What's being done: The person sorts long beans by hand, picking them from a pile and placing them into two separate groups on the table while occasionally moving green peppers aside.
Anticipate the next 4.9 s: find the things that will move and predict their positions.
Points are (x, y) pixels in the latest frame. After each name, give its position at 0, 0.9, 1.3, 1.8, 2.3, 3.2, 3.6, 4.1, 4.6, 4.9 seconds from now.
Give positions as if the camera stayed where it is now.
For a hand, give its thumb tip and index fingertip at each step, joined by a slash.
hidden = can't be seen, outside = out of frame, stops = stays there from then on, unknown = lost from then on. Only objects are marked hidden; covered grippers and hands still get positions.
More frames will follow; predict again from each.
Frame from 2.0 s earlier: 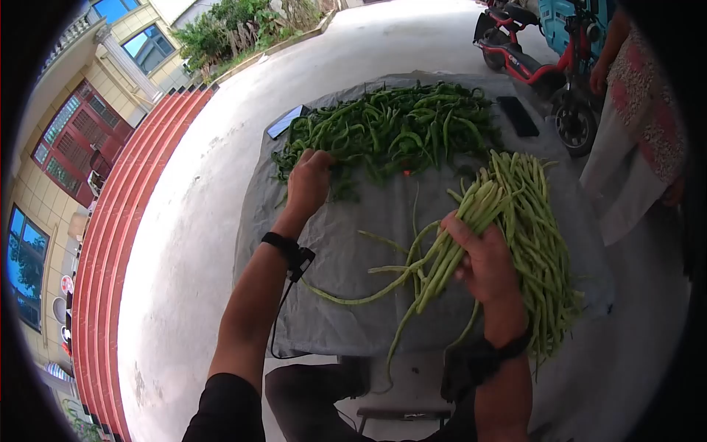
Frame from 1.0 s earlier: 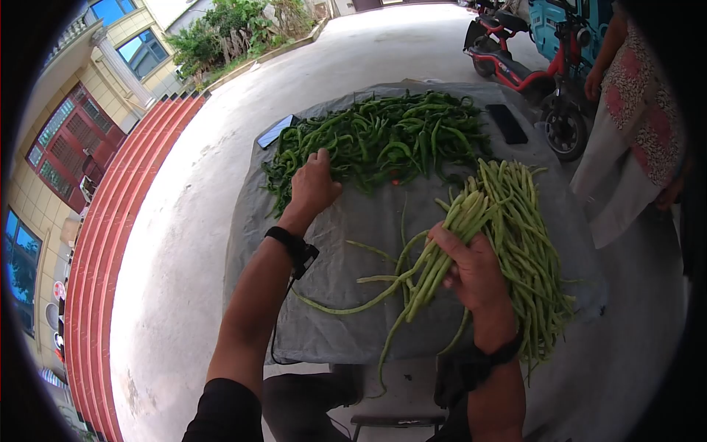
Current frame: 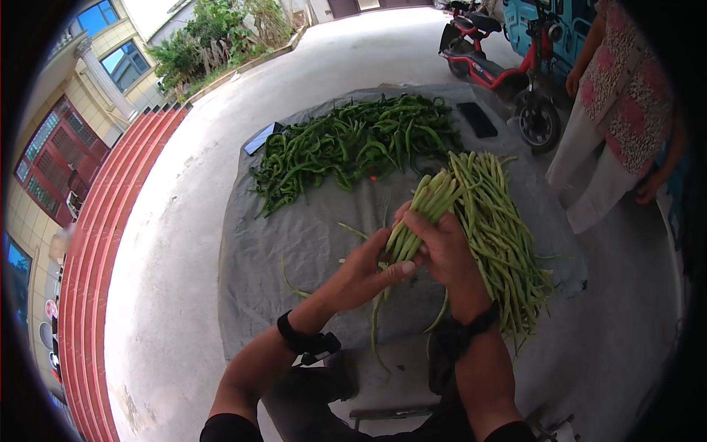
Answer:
bunch of long beans: (404, 239) (364, 264) (303, 282) (241, 304) (230, 293) (268, 261) (270, 253) (275, 250) (264, 255) (264, 255)
left hand: (411, 264)/(405, 238) (310, 320)/(300, 293) (219, 359)/(208, 348) (232, 359)/(199, 299) (240, 338)/(236, 309) (232, 312)/(229, 290) (239, 306)/(238, 291) (258, 307)/(255, 292) (324, 364)/(325, 353) (353, 349)/(353, 336)
right hand: (410, 211)/(400, 215) (425, 193)/(407, 200) (360, 213)/(342, 222) (256, 252)/(253, 261) (246, 235)/(242, 243) (309, 202)/(317, 208) (310, 209)/(324, 214) (336, 208)/(348, 208) (350, 224)/(366, 211) (388, 258)/(397, 250)

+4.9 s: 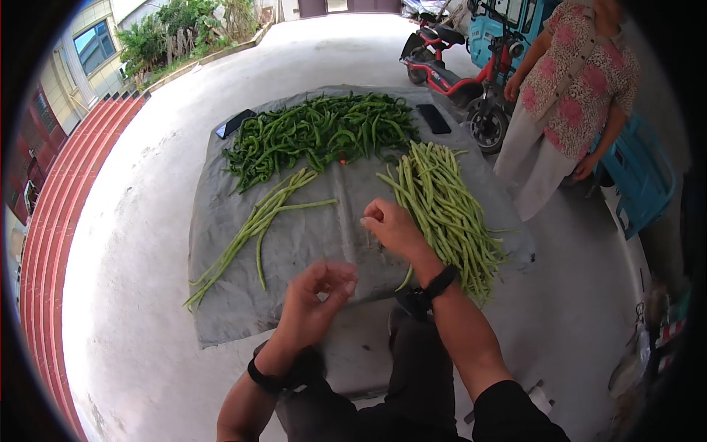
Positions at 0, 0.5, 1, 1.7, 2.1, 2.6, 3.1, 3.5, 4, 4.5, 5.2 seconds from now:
small bunch of long beans: hidden (409, 220) (392, 211) (336, 231) (338, 230) (335, 228) (321, 229) (318, 228) (303, 230) (309, 231) (310, 230)
left hand: (350, 287)/(349, 275) (350, 212)/(351, 207) (328, 212)/(331, 208) (312, 204)/(320, 202) (316, 201)/(318, 194) (302, 197)/(308, 187) (294, 194)/(301, 184) (296, 200)/(306, 193) (267, 195)/(278, 190) (285, 196)/(297, 192) (289, 198)/(302, 197)
right hand: (363, 222)/(370, 216) (395, 201)/(401, 188) (381, 191)/(389, 189) (377, 199)/(382, 193) (393, 203)/(399, 195) (380, 195)/(386, 189) (334, 230)/(340, 221) (326, 235)/(333, 226) (339, 224)/(343, 221) (396, 210)/(406, 203) (366, 212)/(372, 205)

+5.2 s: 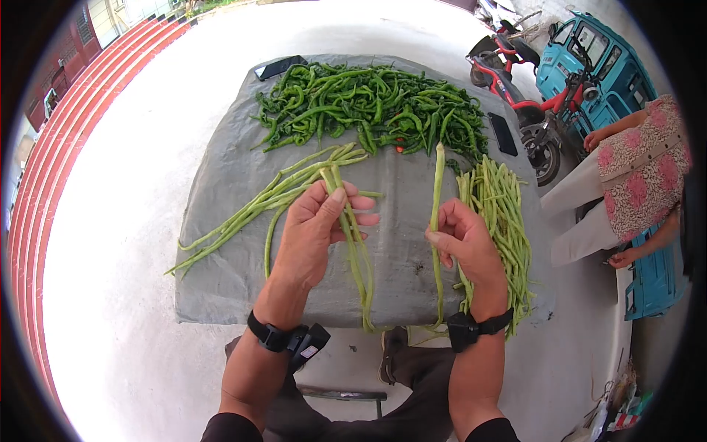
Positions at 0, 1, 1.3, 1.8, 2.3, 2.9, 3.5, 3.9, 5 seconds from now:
small bunch of long beans: (353, 241) (371, 249) (369, 245) (300, 239) (297, 231) (373, 268) (412, 269) (434, 257) (403, 224)
left hand: (338, 190)/(354, 191) (337, 196)/(352, 185) (322, 187)/(337, 174) (254, 168)/(264, 152) (293, 174)/(321, 162) (383, 237)/(398, 253) (398, 240)/(408, 252) (414, 263)/(413, 265) (333, 246)/(332, 225)
right hand: (429, 235)/(438, 227) (362, 261)/(366, 255) (359, 258)/(359, 252) (343, 266)/(326, 268) (348, 254)/(335, 246) (389, 230)/(371, 209) (396, 218)/(385, 211) (443, 193)/(428, 192) (574, 199)/(562, 184)

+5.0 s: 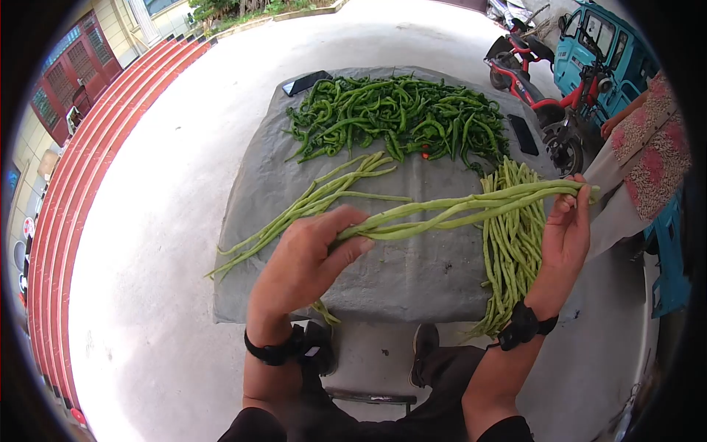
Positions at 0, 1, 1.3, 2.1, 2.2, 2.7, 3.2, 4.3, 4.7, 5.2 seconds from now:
small bunch of long beans: (425, 217) (313, 218) (312, 218) (306, 222) (306, 219) (320, 221) stops
small bunch of long beans: hidden hidden hidden hidden hidden hidden (489, 239) (485, 242) (483, 233) (427, 254)
left hand: (366, 241)/(365, 223) (245, 241)/(246, 230) (251, 241)/(246, 219) (304, 232)/(301, 216) (299, 228)/(298, 214) (327, 236)/(322, 215) (346, 229)/(338, 217) (371, 233)/(362, 223) (376, 236)/(369, 226) (414, 232)/(412, 229)
right hand: (588, 190)/(576, 176) (407, 175)/(400, 174) (394, 179)/(387, 176) (411, 182)/(408, 178) (418, 185)/(415, 181) (407, 201)/(402, 193) (476, 213)/(482, 205) (480, 220)/(487, 209) (473, 215)/(479, 202) (412, 231)/(413, 220)

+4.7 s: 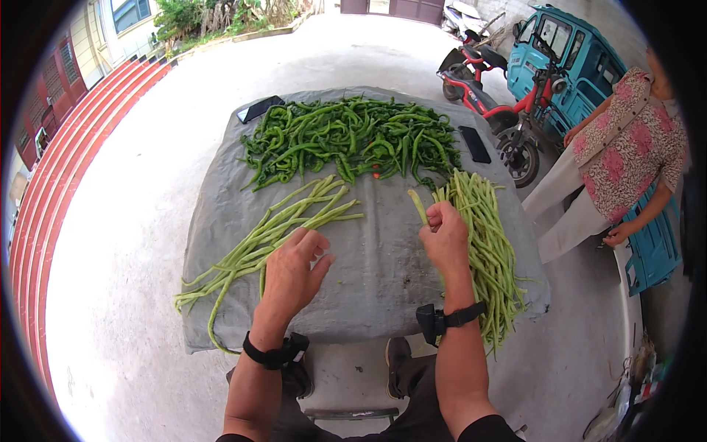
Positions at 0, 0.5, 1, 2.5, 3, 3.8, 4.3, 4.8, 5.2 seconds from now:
small bunch of long beans: (437, 245) (381, 272) (370, 277) (373, 276) (375, 274) (369, 270) (368, 271) (366, 269) (362, 272)
left hand: (330, 259)/(323, 250) (366, 253)/(365, 250) (347, 240)/(353, 240) (350, 241)/(358, 237) (351, 240)/(357, 229) (349, 240)/(356, 240) (346, 237)/(351, 237) (347, 239)/(349, 240) (336, 235)/(347, 235)
right hand: (426, 229)/(431, 216) (364, 252)/(364, 241) (386, 239)/(391, 231) (427, 228)/(438, 222) (399, 245)/(409, 231) (370, 264)/(371, 250) (368, 261)/(368, 246) (359, 259)/(367, 250) (355, 257)/(366, 253)

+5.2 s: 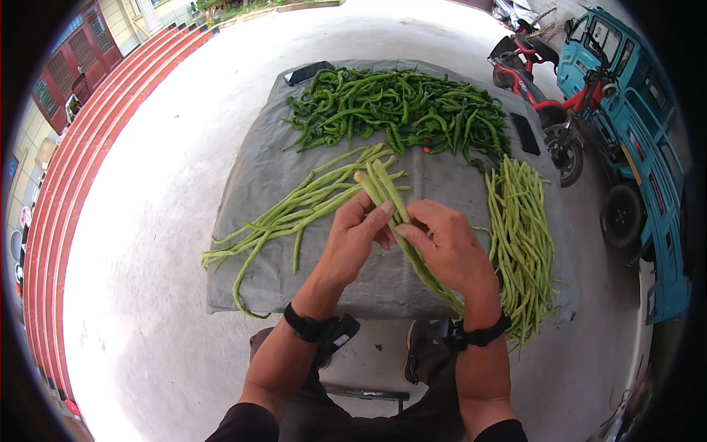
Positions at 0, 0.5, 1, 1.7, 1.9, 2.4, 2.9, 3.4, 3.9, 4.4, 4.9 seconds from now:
small bunch of long beans: (409, 245) (408, 244) (403, 244) (402, 241) (399, 241) (395, 237) (362, 225) (361, 235) (358, 236) (354, 236) (363, 240)
single curved long bean: hidden hidden hidden hidden hidden hidden (490, 253) (490, 253) (485, 255) (475, 251) (458, 254)
left hand: (387, 203)/(397, 204) (380, 200)/(397, 203) (384, 201)/(393, 207) (383, 199)/(391, 206) (382, 198)/(388, 205) (375, 193)/(383, 202) (283, 162)/(302, 166) (280, 162)/(299, 168) (283, 163)/(301, 170) (283, 165)/(301, 173) (292, 161)/(312, 173)
right hand: (404, 229)/(416, 225) (398, 228)/(403, 220) (392, 232)/(396, 227) (391, 242)/(396, 238) (392, 242)/(394, 240) (393, 236)/(388, 237) (387, 268)/(390, 250) (501, 218)/(501, 219) (483, 244)/(492, 239) (475, 239)/(483, 229) (455, 269)/(458, 254)

